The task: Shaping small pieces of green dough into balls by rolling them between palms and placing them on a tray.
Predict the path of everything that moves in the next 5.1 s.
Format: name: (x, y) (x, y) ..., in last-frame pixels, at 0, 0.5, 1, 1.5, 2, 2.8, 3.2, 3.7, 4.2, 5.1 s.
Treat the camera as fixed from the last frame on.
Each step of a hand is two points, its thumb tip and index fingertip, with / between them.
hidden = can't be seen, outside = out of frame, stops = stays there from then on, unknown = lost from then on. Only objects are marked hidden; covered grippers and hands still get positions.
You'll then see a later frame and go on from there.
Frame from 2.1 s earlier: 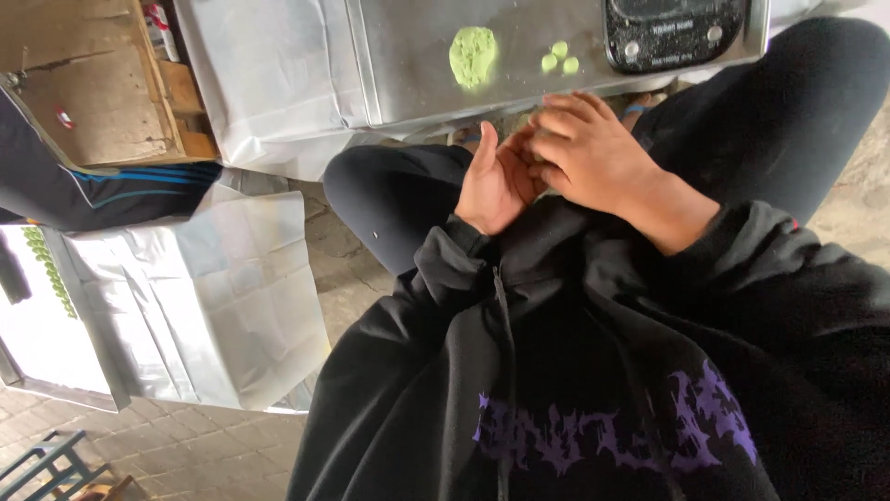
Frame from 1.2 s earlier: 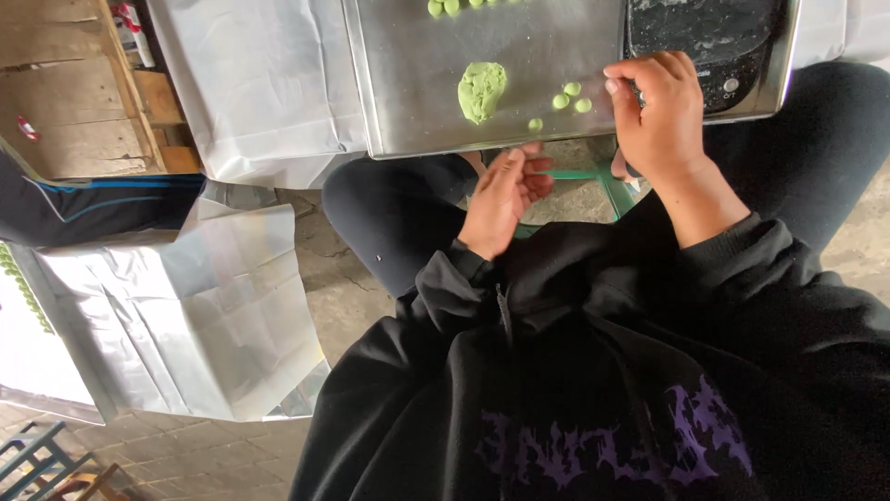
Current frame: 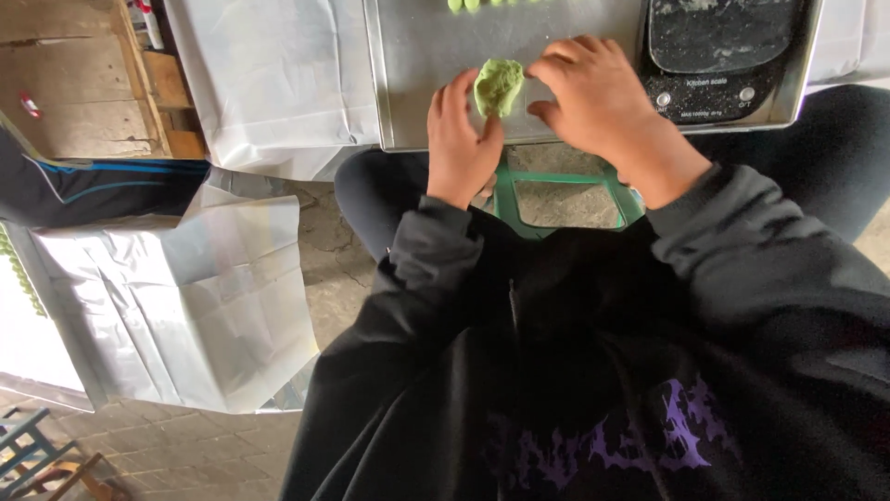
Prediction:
small piece of green dough: hidden hidden (533, 83) (681, 37) (699, 30) (596, 183) (603, 191) (590, 194) (583, 206) (586, 200)
left hand: (492, 120)/(480, 76) (512, 101)/(505, 51) (505, 84)/(502, 71) (508, 100)/(500, 57) (508, 102)/(482, 52) (578, 186)/(578, 175) (598, 209)/(592, 191) (579, 204)/(579, 196) (562, 200)/(569, 197) (576, 209)/(576, 187)
right hand: (533, 111)/(532, 68) (508, 90)/(524, 79) (537, 89)/(548, 93) (676, 51)/(684, 37) (705, 32)/(704, 15) (605, 198)/(600, 182) (596, 195)/(601, 188) (601, 199)/(601, 187) (592, 216)/(590, 198) (599, 208)/(595, 195)

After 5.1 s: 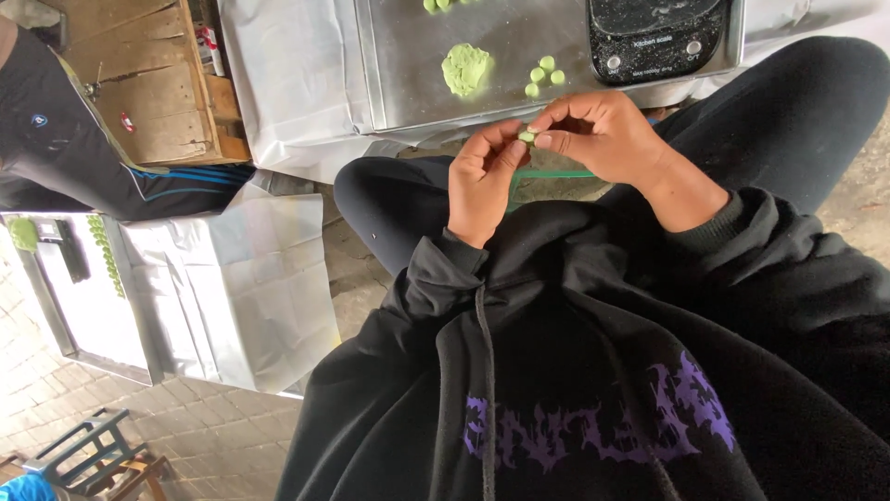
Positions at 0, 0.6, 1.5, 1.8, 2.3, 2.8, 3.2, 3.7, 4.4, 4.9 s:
small piece of green dough: (527, 136) (545, 130) (556, 123) (553, 127) (541, 138) (526, 137) (527, 136) (529, 150) (524, 147) (528, 140)
left hand: (520, 147)/(519, 127) (538, 141)/(537, 131) (542, 137)/(546, 124) (543, 139)/(544, 132) (537, 146)/(543, 138) (520, 140)/(526, 137) (525, 144)/(530, 136) (520, 145)/(527, 147) stops
right hand: (538, 142)/(533, 129) (554, 133)/(549, 125) (563, 127)/(562, 118) (563, 129)/(558, 117) (545, 142)/(545, 133) (537, 144)/(536, 137) (536, 146)/(542, 123) (532, 162)/(525, 136) (519, 163)/(533, 119) (531, 145)/(532, 127)

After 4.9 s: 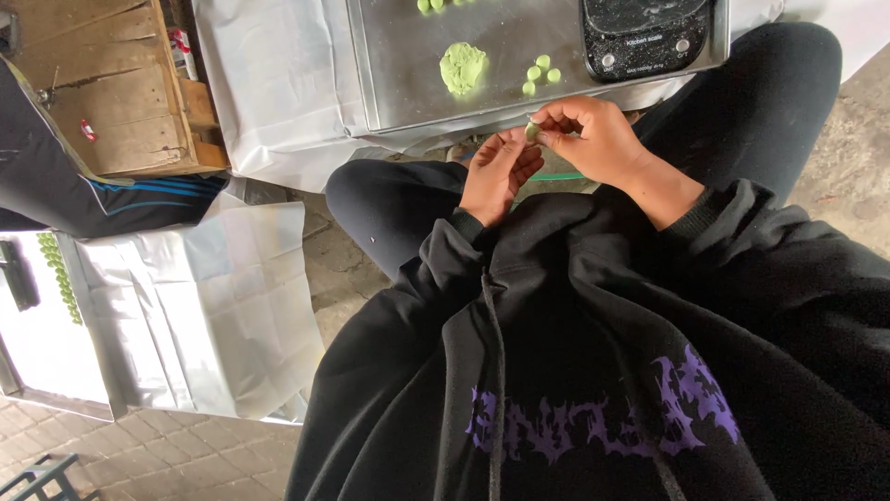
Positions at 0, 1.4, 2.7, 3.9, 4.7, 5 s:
right hand: (537, 136)/(537, 117) (533, 151)/(522, 126) (544, 129)/(542, 127) (530, 145)/(517, 120) (533, 138)/(533, 125) (544, 139)/(541, 135)

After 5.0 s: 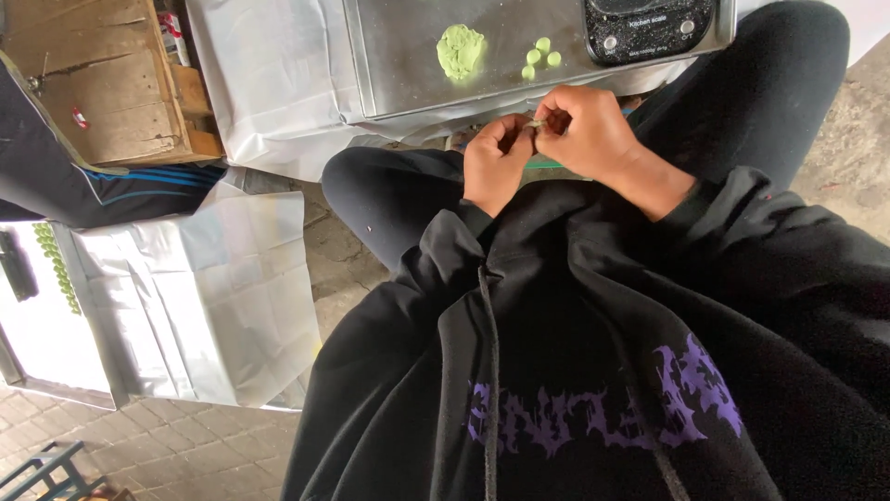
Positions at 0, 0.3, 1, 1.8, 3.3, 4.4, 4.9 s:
left hand: (529, 129)/(535, 127) (515, 124)/(517, 119) (523, 124)/(533, 126) (510, 123)/(526, 128) (517, 128)/(523, 121) (513, 118)/(520, 126) (524, 121)/(530, 111)
right hand: (544, 127)/(541, 123) (532, 127)/(527, 121) (533, 130)/(528, 105) (539, 124)/(532, 112) (530, 125)/(532, 109) (530, 128)/(522, 107) (534, 129)/(541, 99)

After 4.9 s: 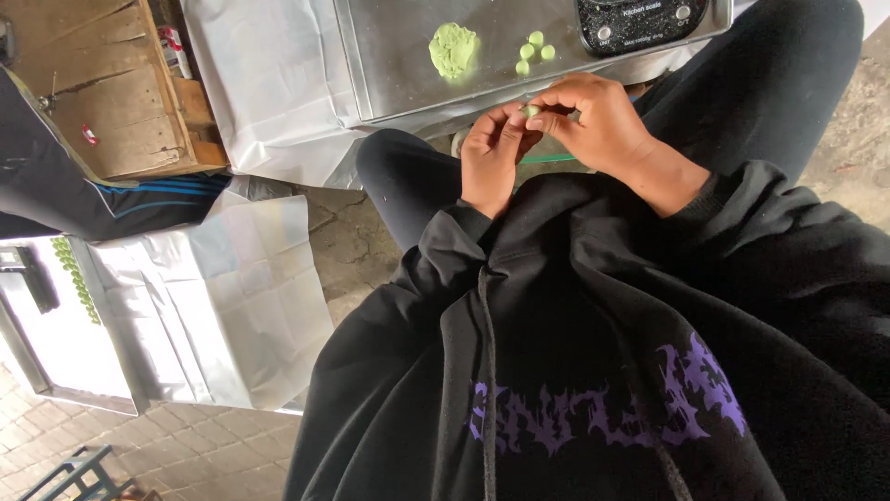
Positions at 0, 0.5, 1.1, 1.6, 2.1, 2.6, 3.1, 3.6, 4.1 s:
left hand: (518, 117)/(523, 107) (525, 121)/(529, 116) (517, 127)/(524, 111) (514, 115)/(513, 111) (496, 111)/(528, 126) (508, 116)/(519, 119) (522, 121)/(530, 121) (516, 120)/(525, 113) (518, 120)/(528, 122)
right hand: (527, 125)/(533, 94) (540, 118)/(538, 99) (530, 122)/(526, 91) (530, 125)/(521, 98) (546, 110)/(531, 105) (524, 137)/(521, 99) (538, 117)/(535, 113) (528, 120)/(530, 101) (524, 126)/(521, 106)

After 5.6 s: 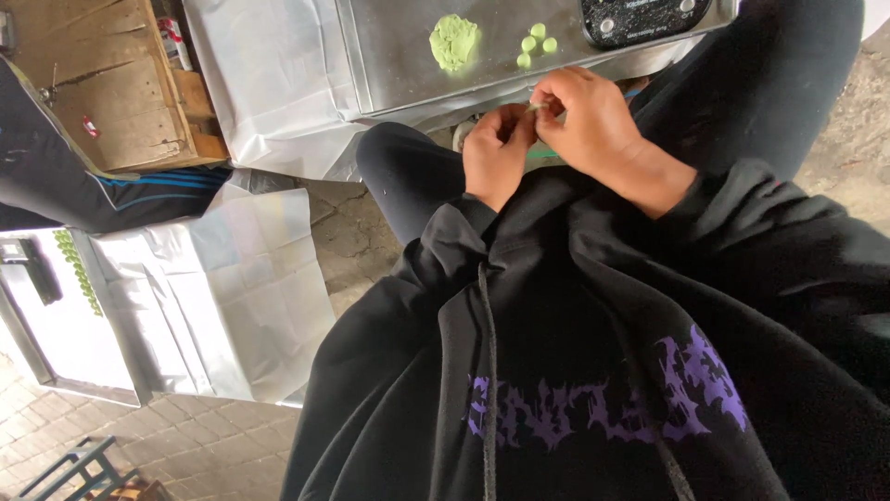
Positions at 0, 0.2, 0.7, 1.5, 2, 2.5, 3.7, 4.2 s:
small piece of green dough: (534, 107) (521, 111) (528, 106) (536, 102) (524, 107) (528, 104) (524, 123) (523, 104)
left hand: (528, 117)/(531, 121) (515, 113)/(524, 116) (518, 112)/(532, 114) (515, 114)/(522, 113) (508, 114)/(517, 103) (523, 115)/(526, 109) (508, 115)/(519, 124) (516, 118)/(520, 106)
right hand: (543, 112)/(538, 106) (531, 115)/(524, 93) (531, 116)/(529, 98) (538, 105)/(539, 102) (532, 109)/(524, 98) (536, 108)/(542, 81) (528, 121)/(520, 106) (531, 106)/(524, 99)

